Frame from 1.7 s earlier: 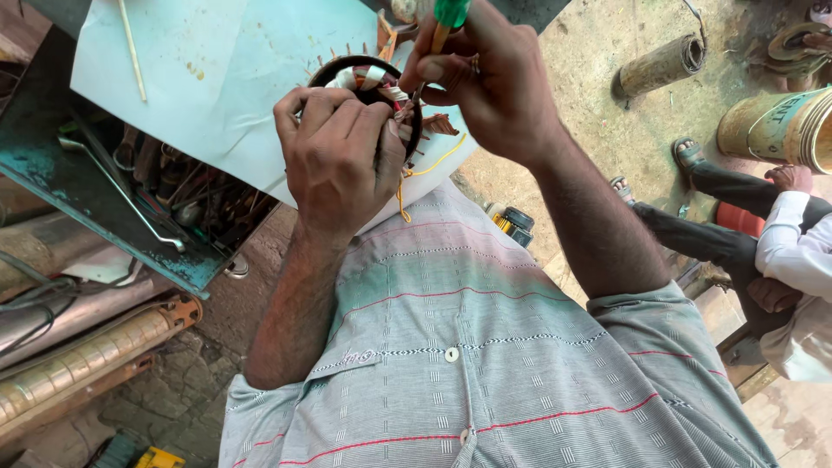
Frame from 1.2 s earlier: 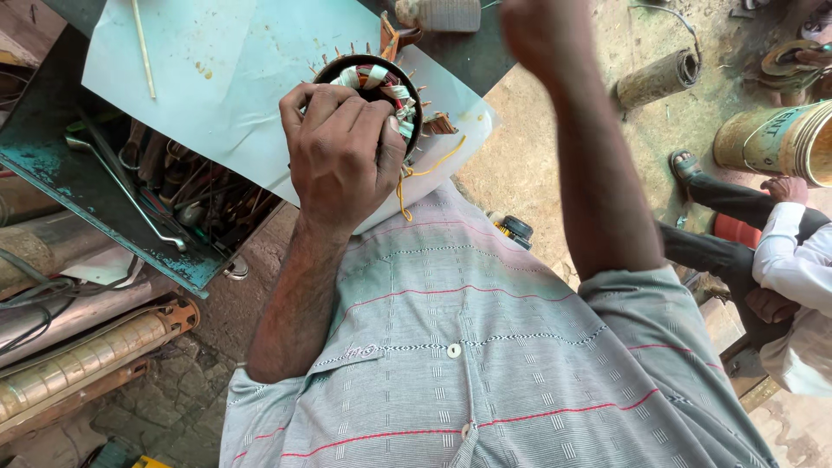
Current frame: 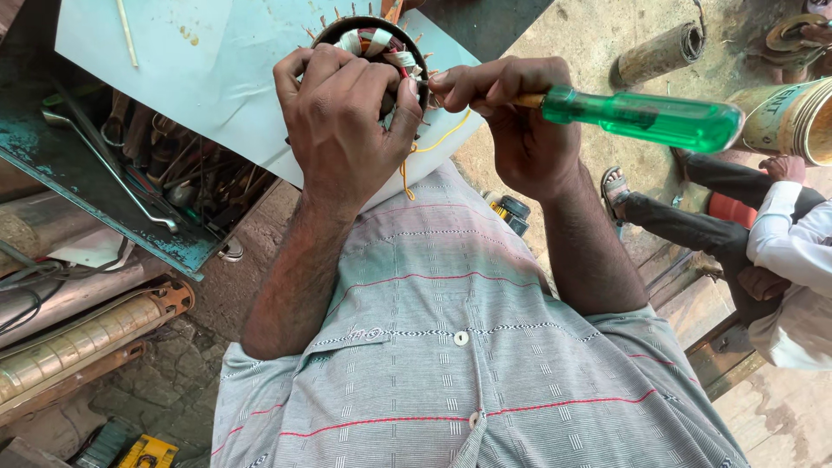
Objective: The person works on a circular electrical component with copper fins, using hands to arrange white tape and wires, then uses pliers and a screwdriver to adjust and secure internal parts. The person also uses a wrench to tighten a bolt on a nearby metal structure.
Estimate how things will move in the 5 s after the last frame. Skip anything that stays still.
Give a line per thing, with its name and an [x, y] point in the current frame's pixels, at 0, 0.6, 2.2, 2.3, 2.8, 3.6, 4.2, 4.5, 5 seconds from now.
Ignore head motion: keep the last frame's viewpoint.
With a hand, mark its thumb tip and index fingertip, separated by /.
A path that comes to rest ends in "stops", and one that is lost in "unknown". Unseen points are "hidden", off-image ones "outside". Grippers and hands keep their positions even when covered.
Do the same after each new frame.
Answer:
orange finned motor stator with taped windings: [368, 73] [374, 74] [374, 82] [374, 81] [382, 78] [380, 51] [393, 52] [397, 50] [397, 42]
large green-handled screwdriver: [572, 107] [501, 192] [563, 112] [563, 112] [443, 53] [480, 24] [605, 64] [605, 105] [566, 155]
left hand: [408, 84]/[393, 89] [410, 91]/[394, 95] [398, 72]/[392, 73] [398, 72]/[391, 74] [408, 74]/[401, 71] [417, 82]/[421, 66] [432, 81]/[435, 60] [437, 83]/[441, 61] [438, 77]/[441, 52]
right hand: [485, 92]/[502, 92] [459, 131]/[463, 134] [463, 91]/[478, 82] [461, 94]/[476, 86] [476, 22]/[459, 35] outside/[506, 3] [501, 59]/[527, 46] [509, 82]/[532, 71] [486, 103]/[518, 98]

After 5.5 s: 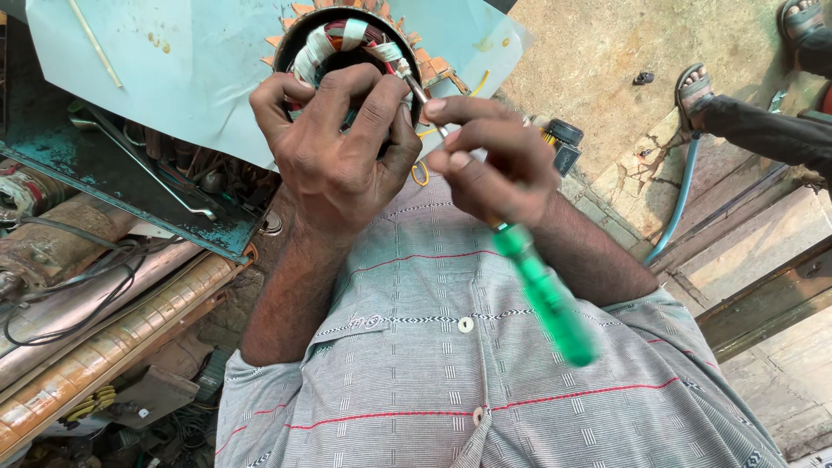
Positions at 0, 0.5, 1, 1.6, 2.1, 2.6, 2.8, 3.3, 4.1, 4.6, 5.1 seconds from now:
orange finned motor stator with taped windings: [348, 75] [344, 71] [345, 67] [349, 67] [350, 75] [354, 73] [363, 73] [358, 80] [337, 126] [320, 135] [322, 122]
large green-handled screwdriver: [504, 231] [491, 206] [502, 232] [498, 237] [582, 216] [493, 57] [432, 32] [407, 35] [458, 68] [408, 149] [436, 89]
left hand: [401, 105]/[401, 76] [399, 106]/[392, 75] [398, 105]/[399, 79] [399, 111]/[400, 82] [401, 113]/[398, 88] [391, 96]/[368, 59] [405, 92]/[386, 76] [401, 90]/[378, 74] [341, 152]/[247, 92] [346, 157]/[249, 82] [356, 174]/[246, 82]
right hand: [421, 158]/[456, 160] [423, 138]/[438, 135] [428, 172]/[462, 170] [428, 169]/[455, 164] [472, 156]/[520, 144] [405, 74]/[430, 48] [402, 65]/[418, 43] [383, 49]/[401, 41] [366, 77]/[390, 68] [312, 97]/[335, 84] [365, 116]/[370, 78]

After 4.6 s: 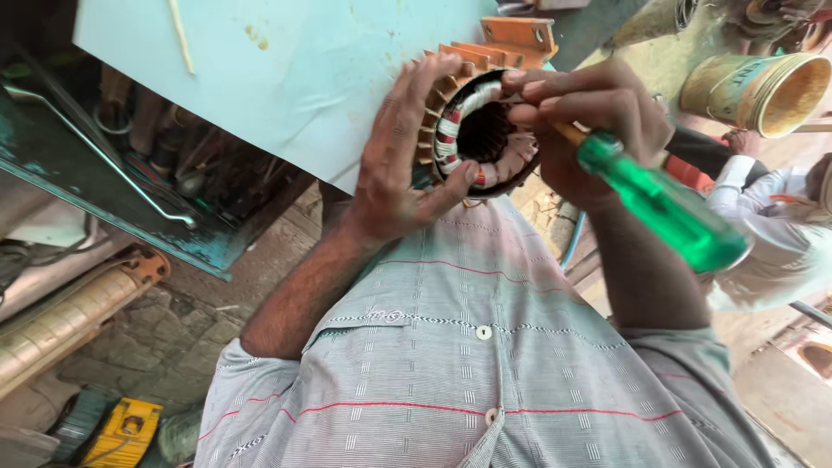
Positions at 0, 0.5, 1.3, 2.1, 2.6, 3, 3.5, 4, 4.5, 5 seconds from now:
orange finned motor stator with taped windings: [478, 127] [476, 117] [464, 109] [452, 76] [451, 72] [461, 68] [451, 57] [444, 60] [444, 69] [454, 75]
large green-handled screwdriver: [601, 153] [722, 100] [649, 37] outside outside outside outside [606, 22] outside [660, 38]
left hand: [469, 155]/[419, 62] [482, 173]/[415, 61] [481, 165]/[421, 63] [478, 150]/[428, 98] [477, 148]/[428, 87] [477, 142]/[446, 89] [438, 118]/[428, 95] [441, 124]/[434, 85] [444, 136]/[432, 97] [409, 175]/[369, 58]
right hand: [502, 89]/[539, 80] [589, 114]/[599, 82] [539, 65]/[558, 29] [544, 18]/outside [514, 22]/outside [540, 43]/outside [518, 50]/[554, 7] [521, 65]/[546, 27] [601, 54]/outside [619, 62]/[573, 58]

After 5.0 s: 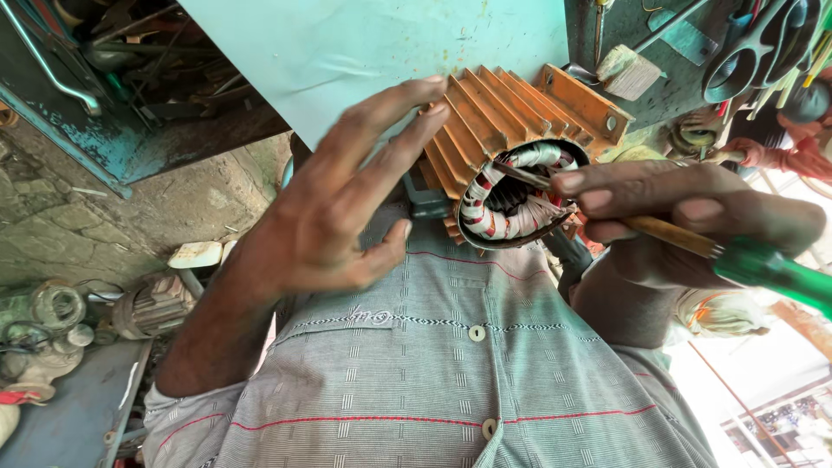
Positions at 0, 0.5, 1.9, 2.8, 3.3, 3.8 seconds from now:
orange finned motor stator with taped windings: [517, 159] [500, 175] [510, 186] [526, 190] stops
large green-handled screwdriver: [722, 254] [570, 172] [590, 215] hidden hidden hidden
left hand: [410, 216]/[441, 106] [455, 192]/[491, 80] [473, 182]/[495, 88] [455, 203]/[486, 97] [463, 178]/[491, 94] [453, 202]/[481, 102]
right hand: [672, 239]/[637, 210] [484, 178]/[518, 146] [505, 210]/[556, 203] unknown

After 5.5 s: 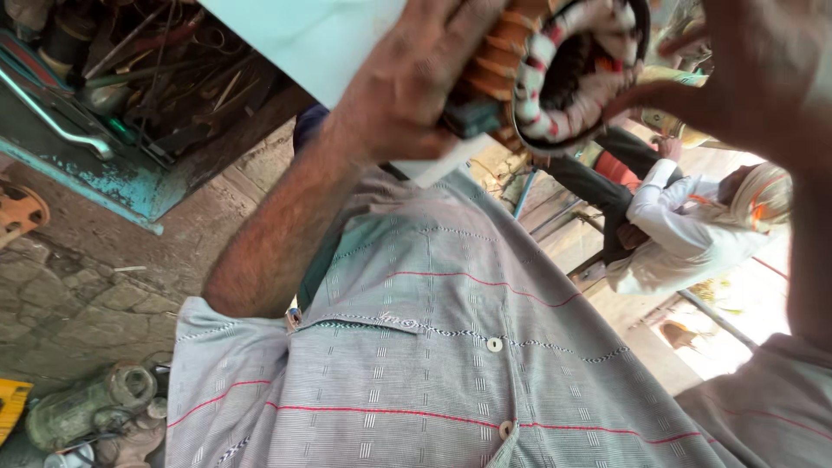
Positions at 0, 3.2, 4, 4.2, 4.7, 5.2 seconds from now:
orange finned motor stator with taped windings: [562, 68] [578, 120] [580, 141] stops
right hand: [606, 115]/outside [590, 226]/[789, 31] [646, 223]/[824, 94] [706, 229]/outside [306, 167]/[298, 152] [272, 143]/[264, 137]

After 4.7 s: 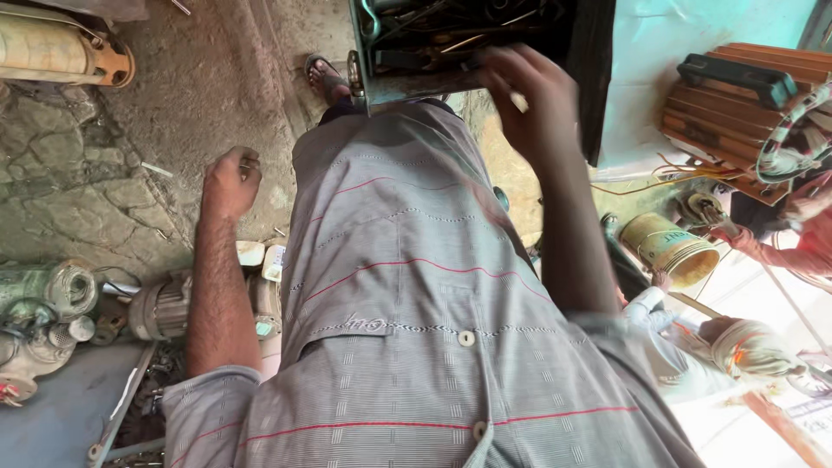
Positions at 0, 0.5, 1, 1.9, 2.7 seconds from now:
left hand: [255, 167]/[254, 155] [235, 135]/[234, 125] [253, 31]/[254, 11] outside [456, 136]/[456, 127]
right hand: [490, 80]/[492, 62] [445, 56]/[445, 45] unknown

